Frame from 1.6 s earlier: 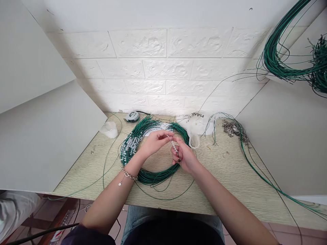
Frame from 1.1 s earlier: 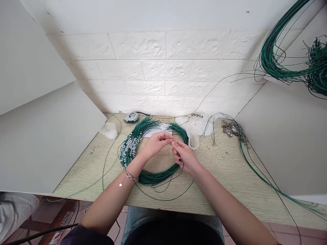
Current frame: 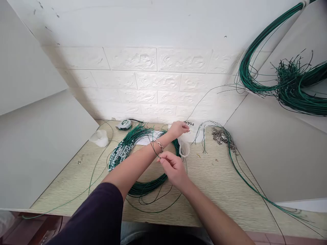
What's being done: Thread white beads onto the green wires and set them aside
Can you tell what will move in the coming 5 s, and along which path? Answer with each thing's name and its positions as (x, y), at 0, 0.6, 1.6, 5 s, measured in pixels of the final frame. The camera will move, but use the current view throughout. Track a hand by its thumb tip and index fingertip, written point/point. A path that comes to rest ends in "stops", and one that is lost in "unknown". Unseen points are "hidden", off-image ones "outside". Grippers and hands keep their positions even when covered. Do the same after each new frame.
green wires with white beads: (154, 148) (162, 147) (133, 147) (114, 115)
left hand: (189, 131)/(189, 130) (150, 121)/(166, 127) (97, 102)/(98, 101) unknown
right hand: (160, 159)/(158, 163) (163, 152)/(163, 157) (145, 164)/(143, 172) (156, 163)/(151, 163)

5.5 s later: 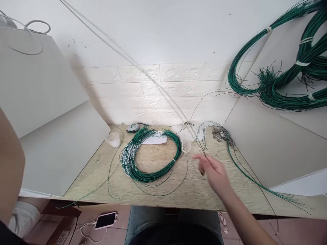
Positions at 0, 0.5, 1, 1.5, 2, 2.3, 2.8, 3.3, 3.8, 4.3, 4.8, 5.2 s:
green wires with white beads: (174, 103) (226, 139) (234, 135) (260, 144) (238, 113) (227, 116) (228, 116) (229, 114) (229, 118) (226, 116) (224, 122) (224, 123)
right hand: (200, 159)/(191, 161) (281, 234)/(240, 178) (250, 177)/(239, 184) outside/(318, 178) (247, 127)/(239, 130) (232, 127)/(227, 129) (231, 126)/(227, 129) (237, 125)/(231, 126) (236, 127)/(230, 129) (231, 124)/(225, 127) (229, 128)/(225, 130) (228, 129)/(226, 130)

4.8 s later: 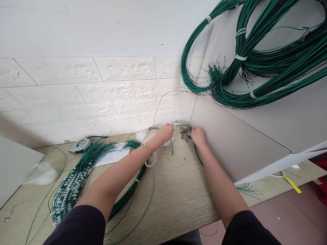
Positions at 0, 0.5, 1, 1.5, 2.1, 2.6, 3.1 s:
green wires with white beads: (188, 123) (188, 124) (195, 127) (193, 129) (202, 147) (205, 149) (203, 151)
left hand: (173, 129)/(173, 129) (183, 135)/(176, 130) (190, 128)/(191, 130) (189, 128)/(189, 130) (188, 127)/(188, 129) (186, 126)/(187, 128) (187, 129)/(187, 131)
right hand: (193, 129)/(191, 131) (193, 129)/(191, 131) (192, 129)/(191, 131) (194, 130)/(192, 131) (221, 177)/(209, 169) (253, 204)/(235, 196) (246, 194)/(232, 190)

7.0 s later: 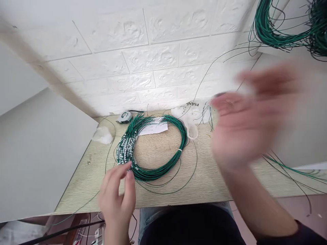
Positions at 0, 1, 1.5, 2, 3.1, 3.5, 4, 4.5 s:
green wires with white beads: hidden (126, 173) (125, 169) (143, 162) (171, 169) (172, 168) stops
left hand: (127, 176)/(128, 170) (130, 173)/(131, 182) (128, 170)/(130, 176) (146, 169)/(146, 174) (166, 152)/(166, 145) (165, 157)/(166, 146) (169, 162)/(166, 146) (170, 165)/(166, 145)

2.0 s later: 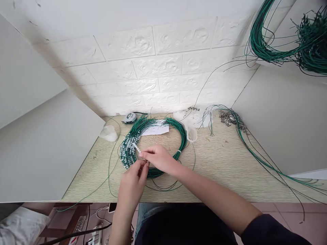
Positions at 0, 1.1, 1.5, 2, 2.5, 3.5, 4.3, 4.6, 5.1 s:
green wires with white beads: (144, 158) (169, 165) (170, 164) (171, 166) (171, 166) (171, 166) (175, 162) (178, 158) (199, 152)
left hand: (147, 164)/(147, 169) (165, 150)/(166, 143) (164, 154)/(165, 145) (167, 159)/(165, 144) (169, 161)/(166, 143) (171, 168)/(163, 142) (168, 164)/(175, 146) (175, 163)/(182, 152) (179, 140)/(182, 140)
right hand: (140, 155)/(140, 161) (170, 171)/(167, 177) (172, 170)/(170, 176) (172, 171)/(169, 177) (173, 171)/(170, 177) (174, 169)/(172, 175) (176, 160)/(171, 161) (177, 160)/(174, 163) (206, 157)/(204, 164)

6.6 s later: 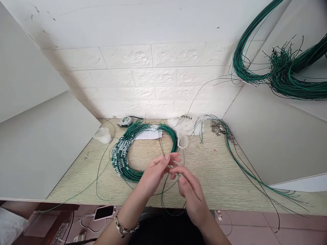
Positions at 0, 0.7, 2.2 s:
green wires with white beads: (169, 167) (178, 172) (186, 157)
left hand: (169, 156)/(179, 156) (165, 152)/(167, 146) (164, 128)/(169, 125)
right hand: (180, 176)/(171, 172) (183, 179)/(182, 186) (200, 183)/(193, 181)

